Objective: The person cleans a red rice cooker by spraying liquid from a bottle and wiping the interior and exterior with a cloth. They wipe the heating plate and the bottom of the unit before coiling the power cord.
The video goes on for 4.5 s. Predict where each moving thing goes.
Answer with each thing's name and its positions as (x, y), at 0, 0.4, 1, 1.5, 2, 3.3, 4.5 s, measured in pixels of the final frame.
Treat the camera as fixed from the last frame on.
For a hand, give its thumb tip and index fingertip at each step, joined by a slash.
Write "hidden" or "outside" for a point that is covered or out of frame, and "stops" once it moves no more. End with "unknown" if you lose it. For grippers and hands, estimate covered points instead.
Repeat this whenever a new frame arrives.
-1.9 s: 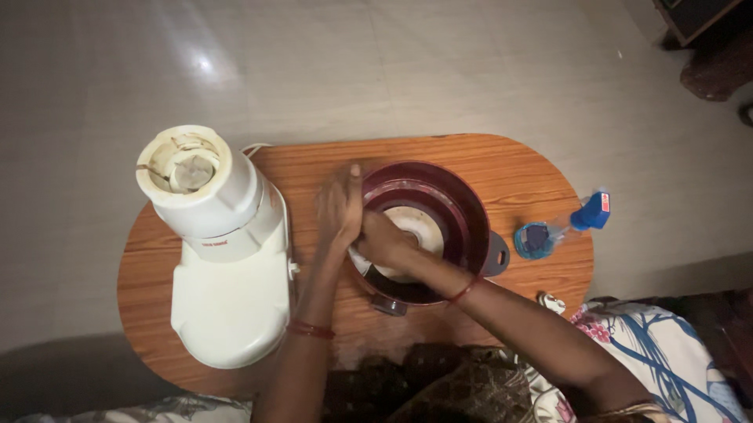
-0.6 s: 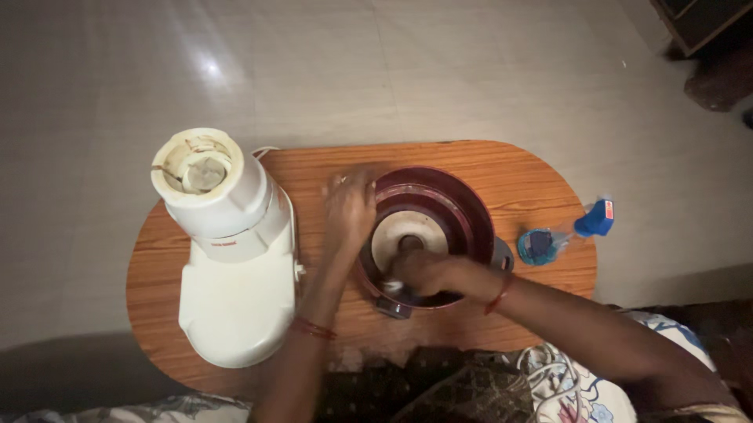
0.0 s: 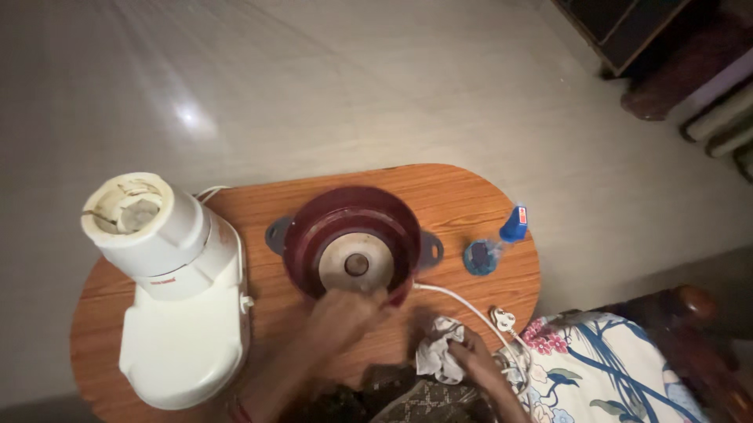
red rice cooker: (353, 247) (365, 293) (376, 298) (374, 299) (369, 283) (367, 253) (367, 253)
white cleaning cloth: (439, 350) (415, 334) (447, 345) (441, 357) (427, 358) (458, 269) (541, 288)
left hand: (392, 306)/(377, 299) (346, 231)/(345, 263) (349, 209)/(350, 224) (351, 207)/(355, 218) (358, 190)/(367, 208) (332, 173)/(343, 178) (370, 256)/(356, 224)
right hand: (448, 345)/(444, 330) (427, 314)/(416, 308) (450, 331)/(435, 323) (448, 348)/(445, 334) (426, 348)/(421, 337) (464, 279)/(452, 256) (529, 282)/(547, 276)

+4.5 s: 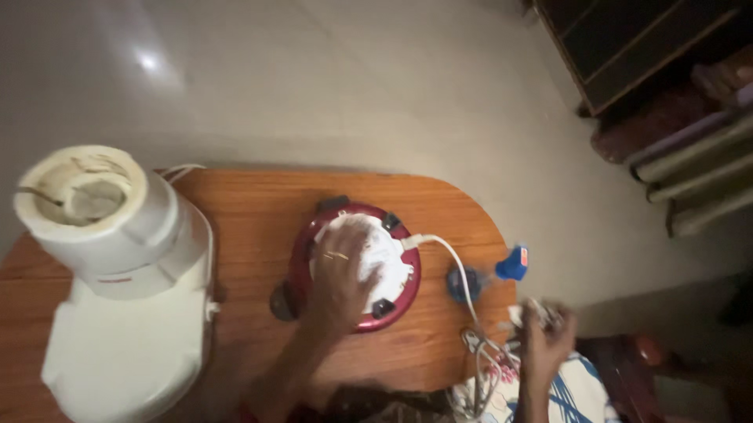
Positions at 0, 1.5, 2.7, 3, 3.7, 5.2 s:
white cleaning cloth: (535, 315) (375, 403) (448, 343) (495, 341) (552, 363) (412, 299)
blue spray bottle: (485, 275) (282, 350) (300, 339) (452, 350) (500, 260) (501, 269)
left hand: (376, 270)/(366, 234) (311, 322)/(315, 305) (324, 339)/(321, 292) (467, 383)/(463, 323) (534, 267)/(522, 235) (373, 302)/(350, 249)
right hand: (525, 308)/(542, 303) (378, 389)/(371, 356) (447, 314)/(451, 289) (506, 314)/(503, 300) (591, 335)/(570, 330) (421, 266)/(414, 259)

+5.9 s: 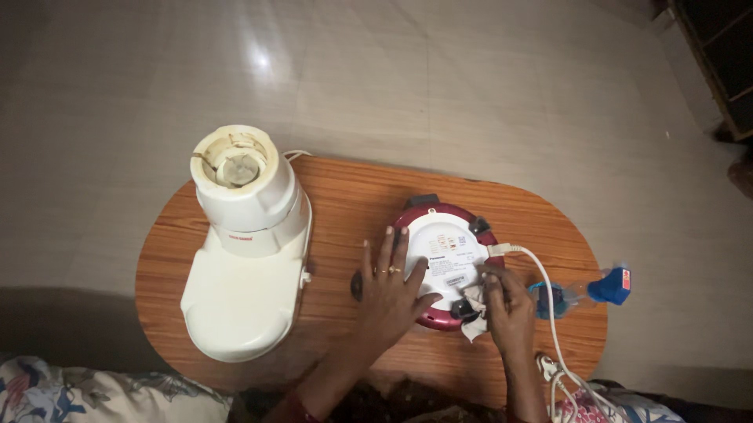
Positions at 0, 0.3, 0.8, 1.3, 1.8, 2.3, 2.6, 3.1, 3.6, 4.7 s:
white cleaning cloth: (476, 310) (478, 310) (458, 283) (419, 298) (436, 343) (449, 318) (436, 322) (456, 360) (380, 299) (383, 297)
left hand: (442, 301)/(422, 261) (441, 302)/(421, 270) (446, 311)/(434, 273) (418, 271)/(418, 265) (420, 318)/(408, 311) (402, 368)/(396, 339) (375, 338)/(372, 316) (409, 363)/(424, 335) (391, 252)/(405, 222) (393, 249)/(402, 222)
right hand: (492, 279)/(482, 268) (500, 283)/(486, 266) (479, 268)/(480, 256) (477, 277)/(481, 257) (478, 326)/(464, 320) (504, 300)/(511, 292) (499, 334)/(492, 316) (540, 321)/(514, 320) (415, 290)/(414, 273) (407, 294)/(405, 268)

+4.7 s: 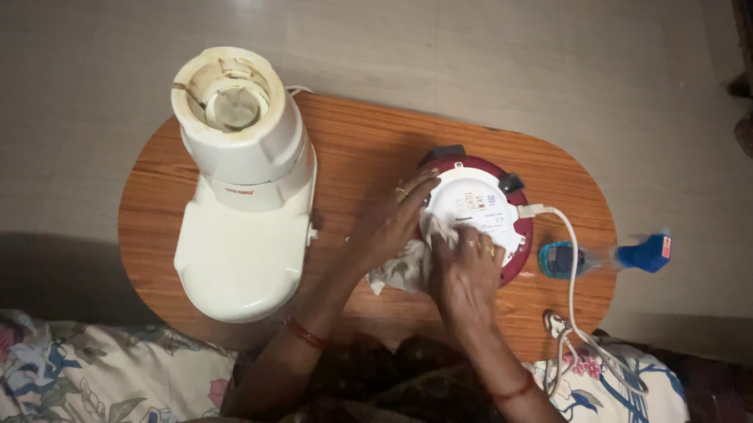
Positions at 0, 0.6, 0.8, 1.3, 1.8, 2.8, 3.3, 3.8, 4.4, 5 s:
white cleaning cloth: (408, 261) (411, 261) (413, 267) (422, 263) (432, 254) (417, 268) (428, 255) (437, 258) (445, 243) (448, 244)
left hand: (421, 208)/(434, 177) (418, 208)/(433, 176) (421, 208)/(434, 177) (423, 205)/(436, 176) (424, 209)/(439, 164) (422, 206)/(441, 166) (427, 208)/(442, 168) (427, 208)/(440, 167) (424, 206)/(439, 164) (421, 207)/(425, 161)
right hand: (435, 258)/(435, 230) (447, 258)/(444, 232) (454, 271)/(453, 246) (453, 237)/(453, 220) (453, 204)/(451, 185) (439, 231)/(442, 222) (461, 209)/(473, 194) (464, 204)/(464, 193) (471, 181)/(470, 171) (462, 180)/(457, 169)

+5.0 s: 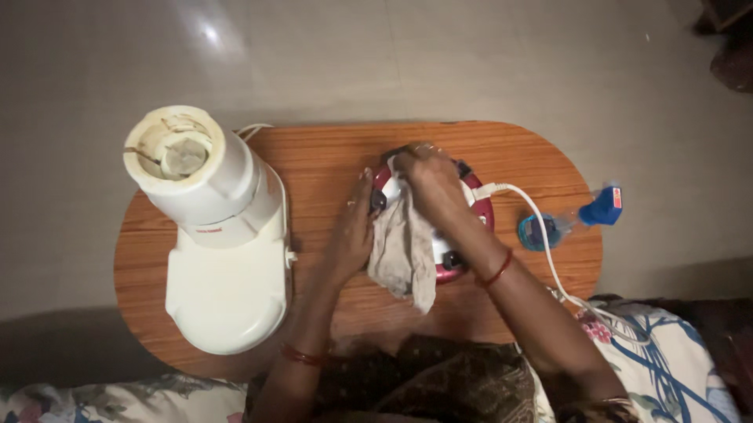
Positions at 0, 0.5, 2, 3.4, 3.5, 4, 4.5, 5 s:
white cleaning cloth: (402, 244) (398, 254) (385, 257) (387, 287) (394, 294) (463, 282) (470, 287) (455, 284)
left hand: (375, 215)/(365, 172) (377, 217)/(367, 177) (376, 217)/(368, 177) (372, 215)/(368, 183) (373, 214)/(367, 184) (442, 260)/(438, 223) (443, 267)/(444, 233) (440, 284)/(439, 246)
right hand: (402, 183)/(395, 173) (399, 182)/(390, 176) (399, 196)/(396, 185) (425, 296)/(411, 269) (437, 306)/(426, 287) (475, 253)/(470, 243) (477, 253)/(477, 242) (471, 262)/(464, 254)

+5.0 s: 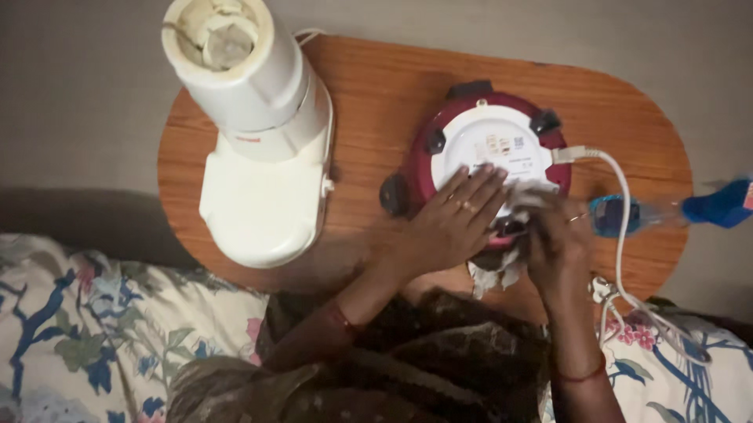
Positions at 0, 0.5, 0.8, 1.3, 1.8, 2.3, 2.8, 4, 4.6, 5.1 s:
red rice cooker: (487, 167) (487, 167) (487, 167) (482, 153) (472, 213) (469, 250) (496, 190) (488, 134) (479, 156) (496, 156)
white cleaning cloth: (508, 235) (499, 172) (559, 236) (482, 248) hidden hidden hidden (465, 255) (578, 321) (581, 337)
white power cord: (621, 291) (621, 291) (621, 291) (621, 291) (621, 291) (621, 291) (621, 291) (621, 291) (637, 298) (620, 312)
left hand: (491, 231)/(501, 189) (464, 239)/(481, 209) (391, 145)/(391, 122) (411, 99)/(423, 102) (436, 102)/(436, 107) (485, 162)/(433, 187) (473, 196)/(450, 181) (420, 74)/(429, 105) (396, 134)/(407, 133) (449, 185)/(451, 182)
right hand: (535, 214)/(529, 204) (507, 178)/(494, 174) (611, 215)/(604, 205) (552, 200)/(532, 188) (534, 261)/(508, 241) (522, 249)/(497, 230) (528, 215)/(509, 201) (519, 226)/(506, 223) (614, 308)/(632, 295) (617, 326)/(630, 317)

